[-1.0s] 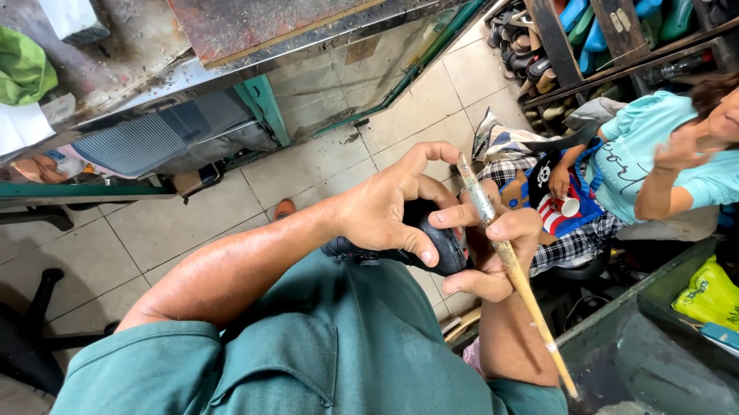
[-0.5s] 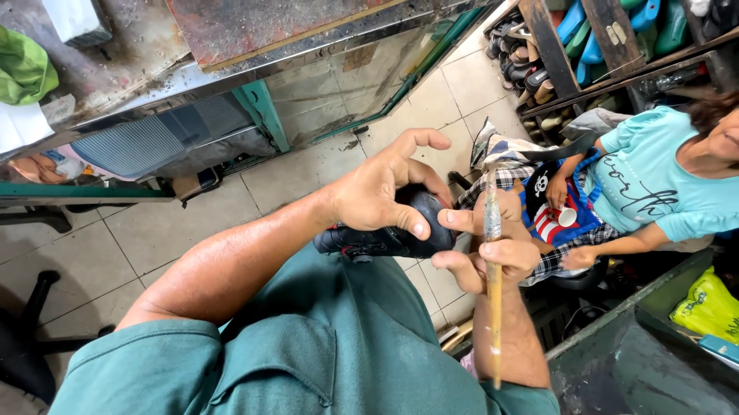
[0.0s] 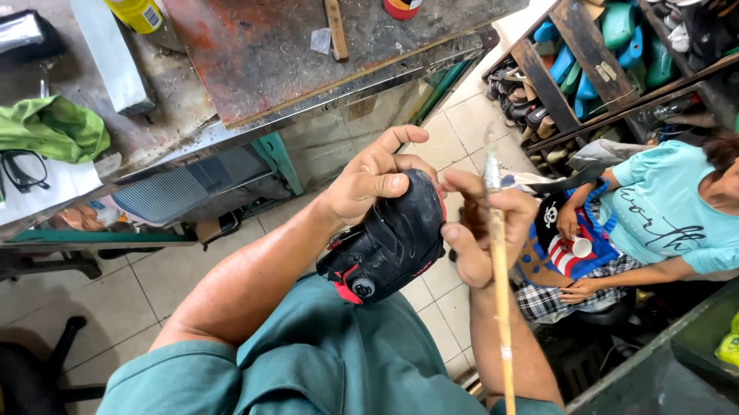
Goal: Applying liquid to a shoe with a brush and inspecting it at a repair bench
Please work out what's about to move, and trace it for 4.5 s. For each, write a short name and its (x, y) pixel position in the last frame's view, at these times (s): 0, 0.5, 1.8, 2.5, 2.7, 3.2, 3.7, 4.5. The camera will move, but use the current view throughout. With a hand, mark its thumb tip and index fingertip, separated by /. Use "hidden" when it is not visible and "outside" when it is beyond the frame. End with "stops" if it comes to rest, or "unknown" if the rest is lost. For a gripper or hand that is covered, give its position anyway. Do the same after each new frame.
black shoe with red lining: (390, 236) (366, 230) (395, 241) (386, 250) (383, 247) (376, 245) (373, 238) (242, 68)
long wooden-handled brush: (500, 277) (473, 277) (505, 285) (479, 287) (466, 286) (455, 277) (475, 281) (508, 290)
left hand: (406, 186)/(427, 135) (379, 186)/(388, 120) (409, 250)/(389, 173) (412, 253)/(392, 194) (413, 251)/(391, 193) (410, 248)/(389, 189) (398, 243)/(379, 176) outside
right hand: (445, 227)/(498, 204) (416, 217)/(458, 196) (455, 243)/(501, 225) (443, 258)/(481, 244) (416, 260)/(460, 235) (409, 251)/(449, 232) (431, 245)/(469, 223) (443, 242)/(424, 237)

